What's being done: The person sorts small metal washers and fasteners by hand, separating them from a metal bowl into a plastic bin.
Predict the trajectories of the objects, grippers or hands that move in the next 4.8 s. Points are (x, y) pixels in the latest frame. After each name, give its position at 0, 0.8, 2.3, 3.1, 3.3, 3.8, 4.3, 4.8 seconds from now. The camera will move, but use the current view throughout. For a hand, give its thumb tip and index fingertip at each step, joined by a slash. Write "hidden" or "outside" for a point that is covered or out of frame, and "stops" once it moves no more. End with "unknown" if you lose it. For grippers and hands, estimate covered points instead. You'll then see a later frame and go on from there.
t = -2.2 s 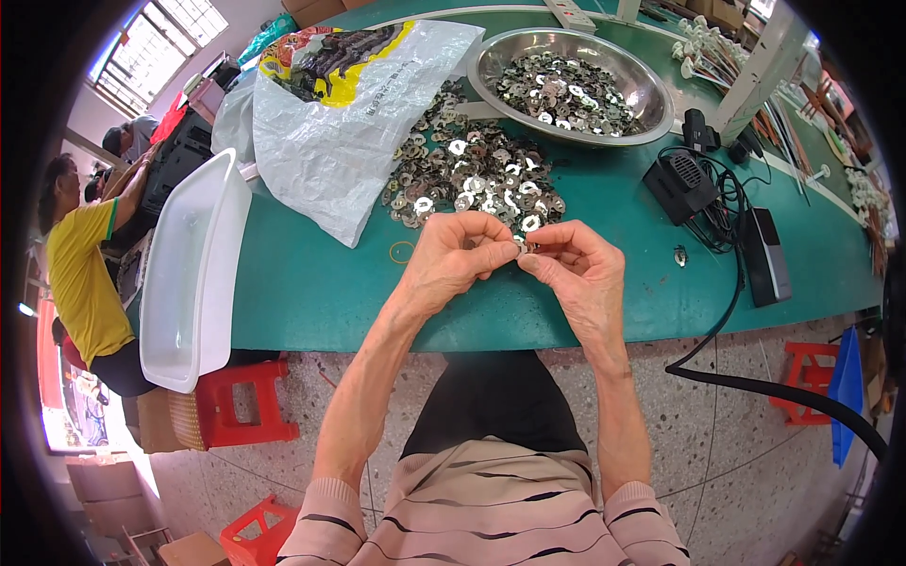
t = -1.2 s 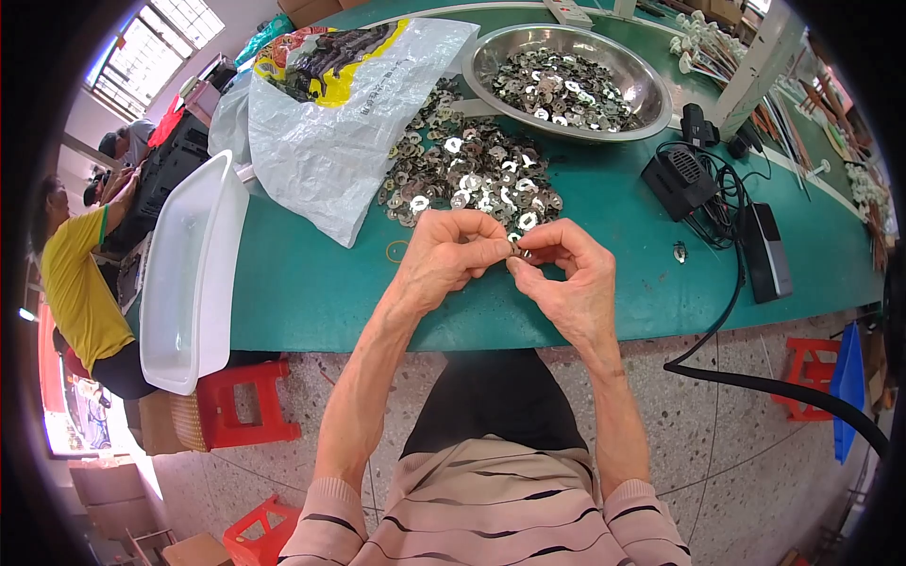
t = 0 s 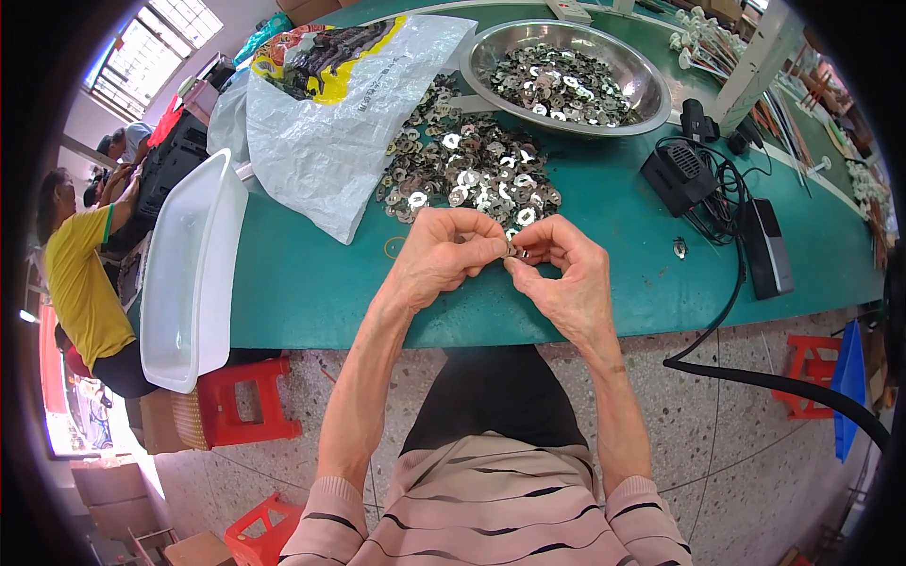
small metal washer: (512, 250) (511, 248) (505, 262) (498, 251) (500, 252) (499, 260) (488, 245) (488, 143)
left hand: (503, 244)/(502, 246) (502, 248)/(501, 249) (491, 265)/(494, 260) (483, 258)/(482, 251) (487, 261)/(485, 257) (491, 258)/(489, 261) (478, 246)/(482, 251) (480, 145)/(483, 147)

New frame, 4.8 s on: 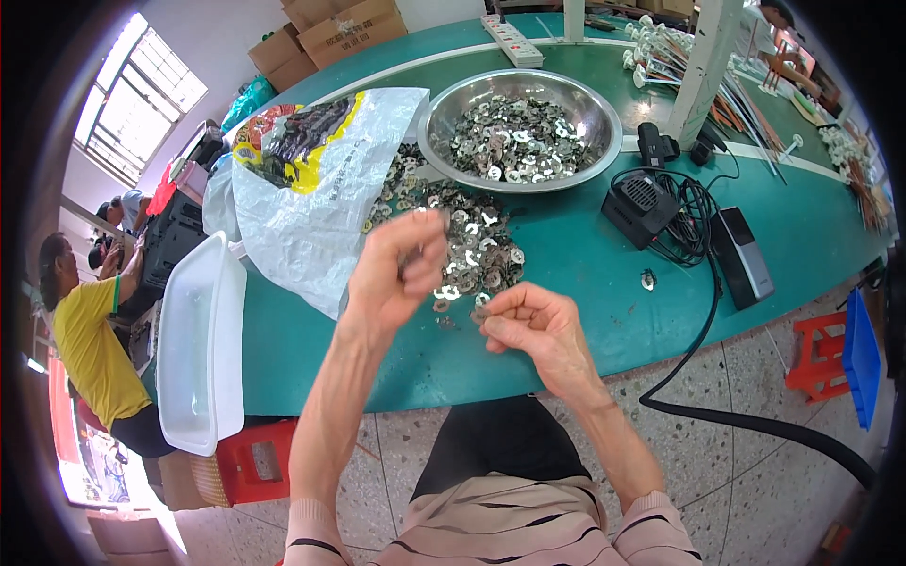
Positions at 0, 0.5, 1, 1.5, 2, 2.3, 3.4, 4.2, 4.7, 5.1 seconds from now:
small metal washer: (478, 314) (481, 322) (491, 319) (492, 324) (477, 334) (434, 307) hidden hidden hidden hidden
small metal washer: hidden hidden hidden hidden hidden (489, 313) (489, 304) (477, 303) (433, 254) (415, 258)
left hand: (436, 222)/(439, 223) (501, 110)/(504, 98) (493, 143)/(503, 130) (488, 335)/(499, 313) (463, 331)/(470, 321) (421, 305)/(429, 298) (444, 273)/(454, 268) (470, 306)/(476, 294) (422, 266)/(431, 243) (403, 259)/(417, 241)
right hand: (491, 324)/(490, 313) (493, 331)/(489, 319) (499, 332)/(496, 320) (503, 329)/(507, 312) (492, 345)/(493, 327) (501, 323)/(500, 302) (490, 315)/(495, 301) (483, 314)/(482, 288) (485, 321)/(483, 300) (487, 331)/(483, 320)

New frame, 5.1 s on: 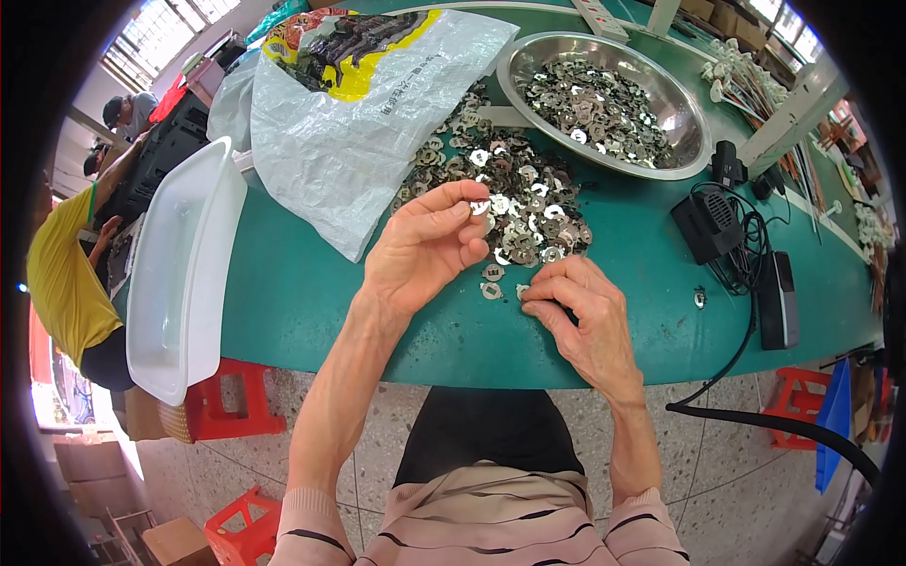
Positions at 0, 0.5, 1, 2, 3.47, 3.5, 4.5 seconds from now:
small metal washer: (478, 207) (482, 209) (523, 260) hidden hidden hidden hidden
small metal washer: (524, 291) (518, 305) (543, 285) (541, 281) (561, 273) (561, 273) (544, 267)
left hand: (463, 204)/(483, 186) (461, 203)/(479, 190) (516, 248)/(525, 244) (530, 268)/(534, 272) (558, 284)/(588, 261) (560, 286)/(588, 262) (531, 270)/(535, 246)
right hand: (536, 308)/(537, 295) (540, 302)/(537, 293) (552, 285)/(552, 268) (568, 282)/(558, 275) (590, 266)/(579, 247) (590, 267)/(579, 247) (558, 294)/(566, 262)

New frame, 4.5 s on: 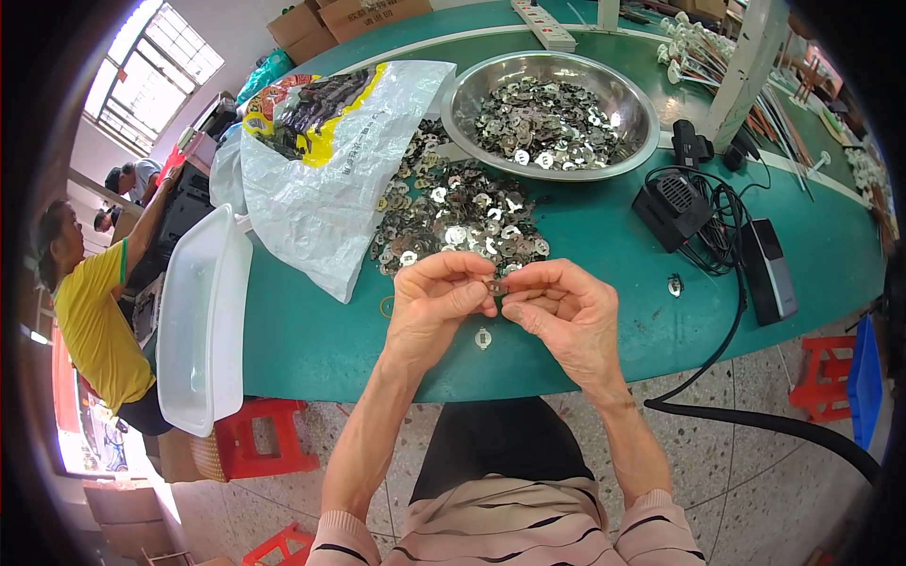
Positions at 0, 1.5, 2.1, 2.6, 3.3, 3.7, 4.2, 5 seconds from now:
small metal washer: (495, 286) hidden hidden (405, 259) hidden hidden hidden hidden
small metal washer: hidden hidden hidden hidden (459, 306) (444, 298) (435, 310) (404, 295)
left hand: (483, 290)/(485, 268) (421, 212)/(430, 202) (424, 216)/(432, 210) (390, 268)/(398, 259) (416, 292)/(421, 285) (435, 309)/(436, 284) (428, 313)/(434, 301) (388, 296)/(396, 293)
right hand: (513, 308)/(515, 278) (455, 330)/(459, 313) (443, 336)/(442, 324) (459, 319)/(455, 310) (467, 311)/(465, 300) (458, 294)/(448, 287) (450, 307)/(443, 299) (479, 308)/(473, 296)

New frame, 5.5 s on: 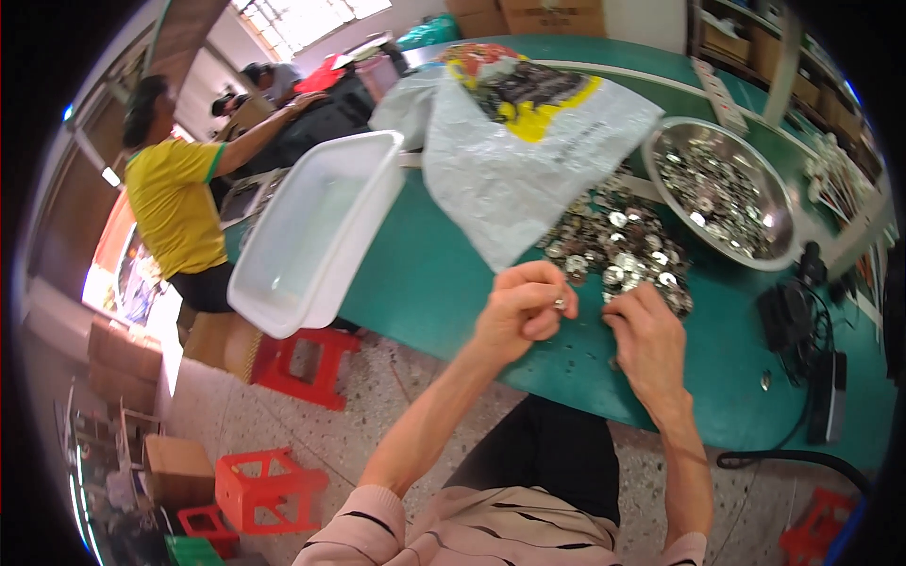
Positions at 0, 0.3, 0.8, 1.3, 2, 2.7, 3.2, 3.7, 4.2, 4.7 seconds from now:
small metal washer: hidden hidden hidden hidden hidden (633, 300) (632, 284) (625, 295) (630, 293) (604, 279)
handful of metal washers: hidden hidden hidden (580, 306) (597, 303) (600, 305) hidden hidden hidden (576, 308)
left hand: (551, 289)/(559, 291) (571, 274)/(582, 266) (601, 255)/(609, 247) (581, 253)/(590, 250) (599, 262)/(608, 259) (588, 257)/(601, 263) (608, 274)/(617, 279) (612, 283)/(616, 283) (623, 297)/(625, 286) (592, 266)/(598, 281)
right hand: (614, 319)/(616, 315) (619, 314)/(617, 313) (610, 324)/(609, 322) (620, 312)/(620, 310) (596, 334)/(598, 325) (637, 307)/(645, 292) (640, 298)/(646, 284) (632, 303)/(634, 284) unknown

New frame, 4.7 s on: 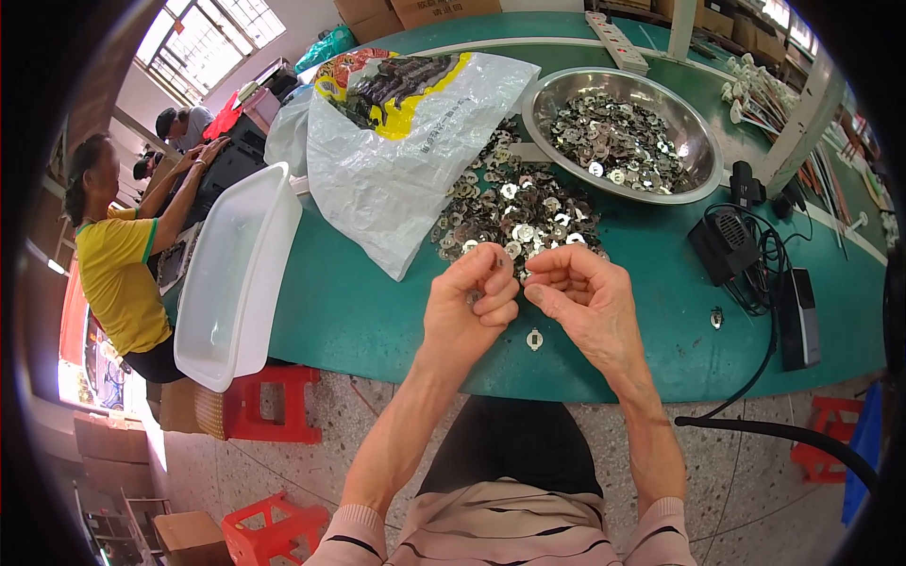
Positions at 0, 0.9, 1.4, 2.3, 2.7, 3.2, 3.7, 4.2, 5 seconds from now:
small metal washer: (534, 340) (538, 308) (538, 274) (528, 277) hidden hidden hidden hidden hidden
handful of metal washers: (474, 296) (472, 304) hidden hidden (457, 296) (454, 294) (459, 299) (466, 300) (476, 301)
small metal washer: hidden hidden hidden hidden hidden (543, 283) (547, 290) (534, 273) (515, 270)
left hand: (482, 249)/(492, 262) (474, 246)/(493, 255) (529, 273)/(528, 268) (536, 281)/(536, 270) (447, 246)/(460, 246) (444, 243)/(458, 239) (465, 248)/(486, 247) (528, 277)/(531, 267) (497, 263)/(510, 265)
right hand: (536, 285)/(536, 269) (546, 310)/(541, 300) (554, 269)/(550, 257) (545, 282)/(542, 270) (561, 286)/(562, 270) (553, 288)/(556, 279) (550, 291)/(554, 282) (545, 286)/(549, 275) (549, 287)/(549, 269)

